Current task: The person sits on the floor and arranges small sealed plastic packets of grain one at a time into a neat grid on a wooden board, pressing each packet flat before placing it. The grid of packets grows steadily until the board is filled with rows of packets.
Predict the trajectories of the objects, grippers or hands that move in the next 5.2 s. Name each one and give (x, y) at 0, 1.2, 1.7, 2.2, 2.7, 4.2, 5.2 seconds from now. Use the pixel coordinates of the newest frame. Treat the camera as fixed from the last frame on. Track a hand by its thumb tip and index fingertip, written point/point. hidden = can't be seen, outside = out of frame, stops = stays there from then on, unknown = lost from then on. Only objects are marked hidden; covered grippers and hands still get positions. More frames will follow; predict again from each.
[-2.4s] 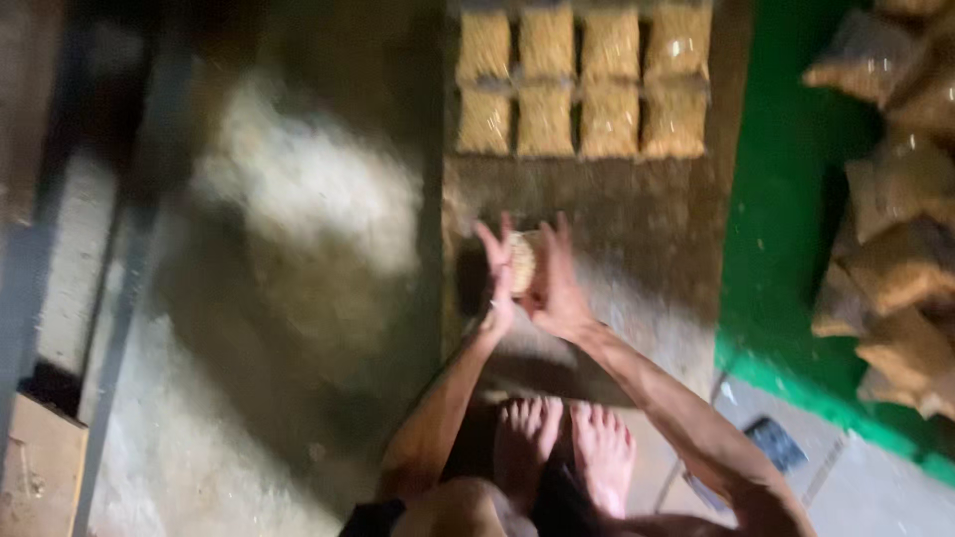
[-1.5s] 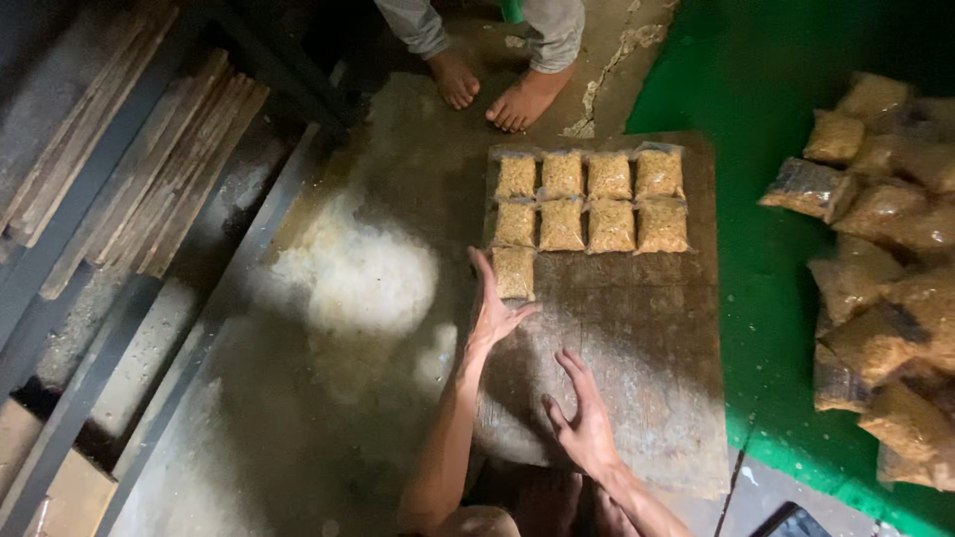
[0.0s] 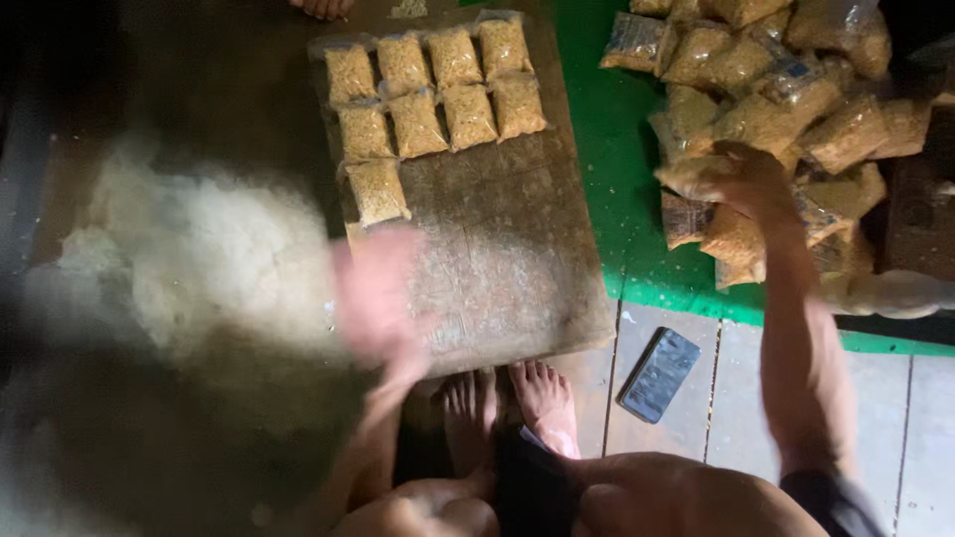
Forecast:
sealed grain packet: (695, 176) (500, 284) (501, 291) (501, 291) (501, 291) (492, 267) (490, 257)
left hand: (459, 323)/(422, 275) (497, 304)/(465, 260) (506, 386)/(493, 344) (537, 364)/(543, 341) (458, 272)/(446, 236) (478, 307)/(458, 288) (442, 240)/(408, 197)
right hand: (696, 181)/(704, 139) (622, 373)/(619, 357) (629, 363)/(616, 362) (735, 301)/(794, 205) (584, 263)/(584, 226) (535, 284)/(546, 255) (680, 278)/(742, 183)

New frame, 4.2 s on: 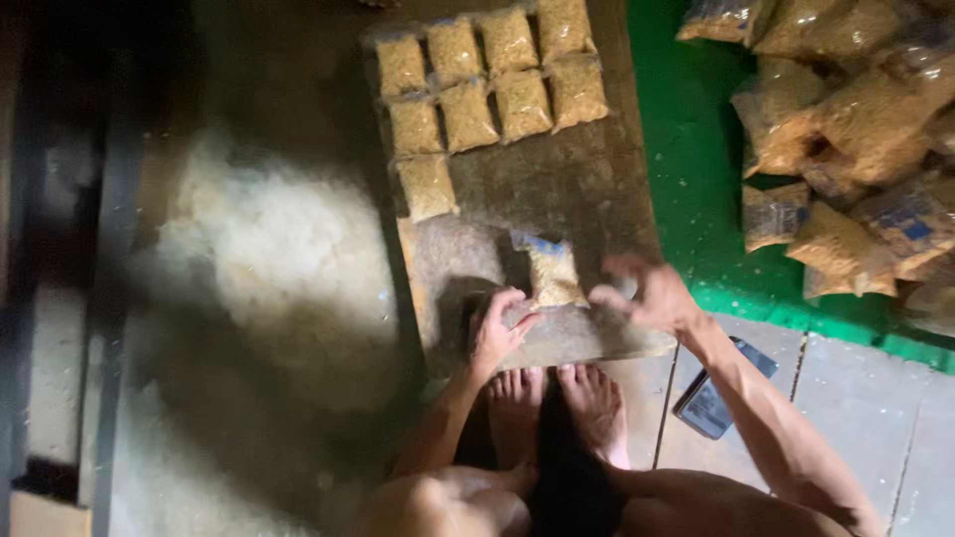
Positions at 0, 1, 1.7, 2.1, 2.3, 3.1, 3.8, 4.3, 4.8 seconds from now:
sealed grain packet: (552, 272) (551, 260) (514, 239) (474, 172) stops
sealed grain packet: hidden hidden hidden hidden hidden (749, 202) (546, 293) (550, 264) (548, 263)
left hand: (536, 310)/(516, 289) (501, 240)/(466, 194) (510, 229)/(509, 207) (445, 202)/(406, 155) (405, 151)/(376, 124) (576, 296)/(569, 260) (517, 278)/(532, 255) (520, 247)/(515, 224) (532, 299)/(505, 274)
right hand: (599, 292)/(613, 259) (781, 334)/(885, 226) (537, 254)/(523, 205) (490, 201)/(486, 154) (497, 218)/(499, 161) (763, 204)/(755, 181) (581, 265)/(567, 250) (572, 250)/(570, 226) (589, 294)/(610, 253)

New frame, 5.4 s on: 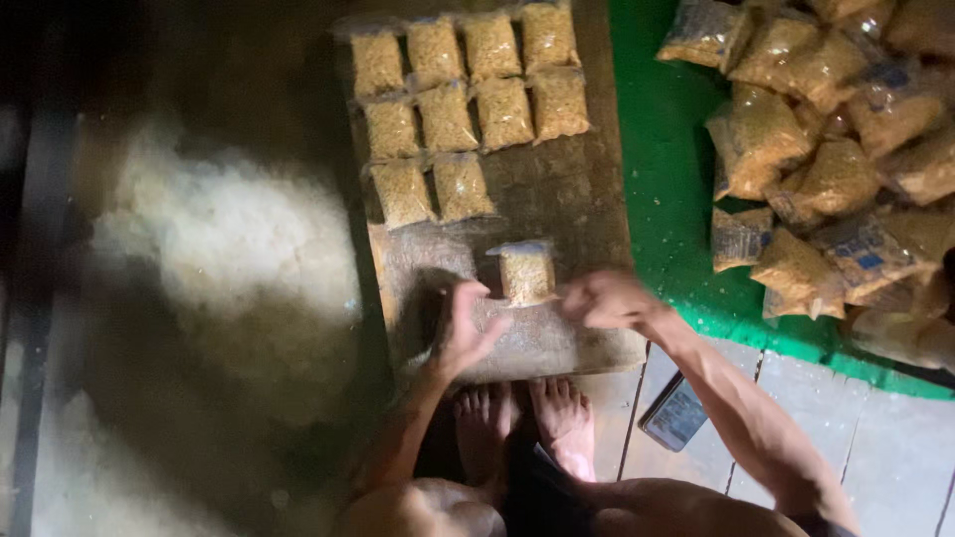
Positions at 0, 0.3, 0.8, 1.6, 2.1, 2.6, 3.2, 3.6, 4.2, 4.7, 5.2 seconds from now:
sealed grain packet: (525, 274) (524, 266) (519, 181) stops
sealed grain packet: (797, 268) (797, 268) (797, 268) (610, 282) (536, 313) (543, 304) (535, 298) (536, 296) (583, 247) (575, 170) (575, 170)
left hand: (500, 310)/(482, 281) (518, 269)/(496, 221) (480, 258)/(455, 208) (563, 321)/(559, 283) (511, 312)/(525, 283) (503, 289)/(502, 278) (513, 335)/(492, 312) (510, 345)/(508, 327) (573, 285)/(547, 226) (540, 270)/(535, 218) (563, 352)/(572, 320)
right hand: (572, 288)/(566, 271) (538, 297)/(556, 229) (570, 230)/(603, 175) (651, 296)/(651, 268) (570, 294)/(562, 268) (563, 285)/(555, 269) (565, 332)/(583, 299) (574, 334)/(565, 323) (556, 284)/(593, 222) (614, 215)/(658, 152) (722, 150)/(759, 105)

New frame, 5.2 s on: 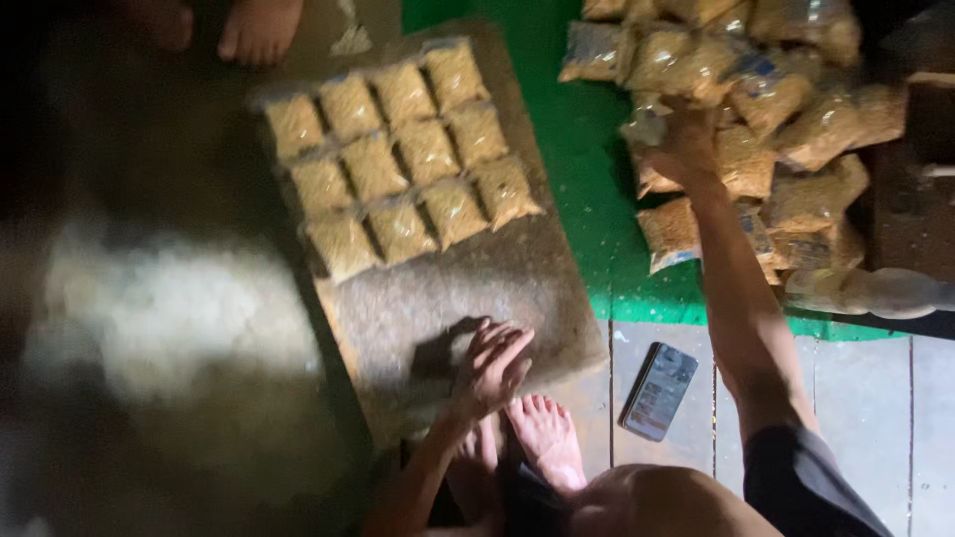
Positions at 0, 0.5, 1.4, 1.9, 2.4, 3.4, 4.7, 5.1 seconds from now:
sealed grain packet: (657, 131) (486, 348) (468, 339) (469, 335) (470, 328) (361, 296) (362, 310) (362, 310)
sealed grain packet: (670, 233) (670, 233) (670, 233) (670, 233) (670, 233) (670, 233) (478, 337) (478, 346)
left hand: (526, 362)/(527, 330) (469, 354)/(462, 315) (447, 331)/(420, 302) (463, 372)/(447, 365) (454, 365)/(435, 340) (381, 322)/(371, 292) (479, 337)/(469, 302) (440, 342)/(450, 317)
right hand: (629, 148)/(651, 103) (506, 322)/(511, 304) (484, 323)/(474, 281) (509, 368)/(525, 339) (525, 326)/(527, 327) (432, 418)/(418, 366) (514, 331)/(513, 337) (504, 318)/(489, 302)

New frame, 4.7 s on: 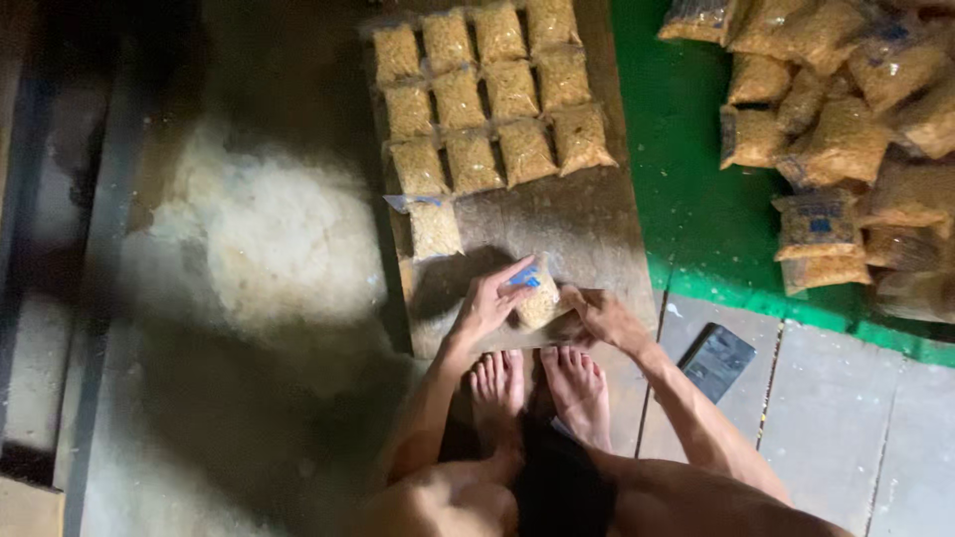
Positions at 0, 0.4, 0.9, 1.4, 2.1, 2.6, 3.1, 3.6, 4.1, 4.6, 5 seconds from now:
sealed grain packet: (534, 291) (533, 297) (527, 274) (533, 282) (515, 271) (488, 223) stops
sealed grain packet: (816, 222) (816, 222) (816, 222) (816, 222) (816, 222) (816, 222) (832, 241) (591, 301) (551, 298) (560, 293) (568, 286)
left hand: (536, 289)/(532, 256) (497, 285)/(511, 262) (519, 283)/(495, 244) (522, 321)/(509, 314) (502, 289)/(477, 245) (480, 279)/(444, 236) (507, 284)/(509, 257) (567, 298)/(560, 253) (522, 294)/(524, 268) (530, 274)/(544, 266) (545, 274)/(534, 248)
right hand: (571, 290)/(568, 300) (563, 275)/(551, 257) (539, 280)/(549, 231) (565, 318)/(580, 294) (546, 309)/(547, 240) (517, 274)/(543, 219) (790, 258)/(837, 222) (610, 272)/(586, 294) (588, 281)/(577, 265) (595, 272)/(585, 260) (599, 265)/(596, 231)

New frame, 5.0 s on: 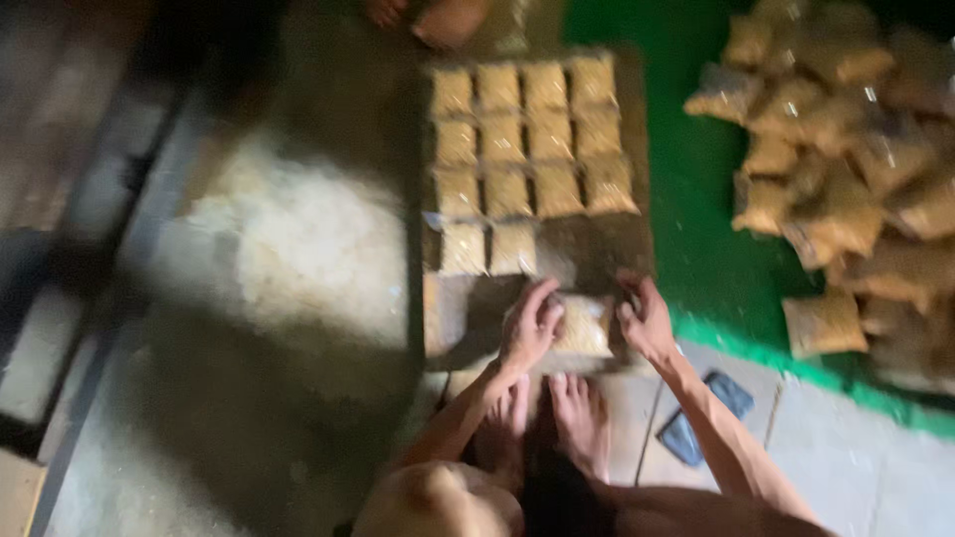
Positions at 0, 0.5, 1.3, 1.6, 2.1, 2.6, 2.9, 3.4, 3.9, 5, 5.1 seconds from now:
sealed grain packet: (582, 324) (582, 334) (584, 320) (579, 293) (563, 246) stops
sealed grain packet: (824, 324) (824, 324) (824, 324) (824, 324) (826, 342) (793, 321) (612, 327) (562, 351) (562, 344) (560, 325) (555, 326)
left hand: (560, 310)/(553, 285) (551, 367)/(535, 339) (552, 352)/(531, 296) (582, 330)/(545, 270) (556, 340)/(556, 303) (599, 386)/(609, 349) (590, 387)/(580, 334) (529, 336)/(550, 318) (535, 320)/(532, 316) (532, 366)/(536, 362) (533, 359)/(535, 358)
right hand: (611, 309)/(611, 277) (609, 370)/(626, 342) (624, 357)/(632, 304) (573, 333)/(602, 271) (767, 355)/(832, 326) (753, 333)/(802, 307) (599, 349)/(632, 318) (592, 331)/(584, 311) (591, 327)/(590, 317) (594, 366)/(592, 353) (598, 372)/(602, 364)

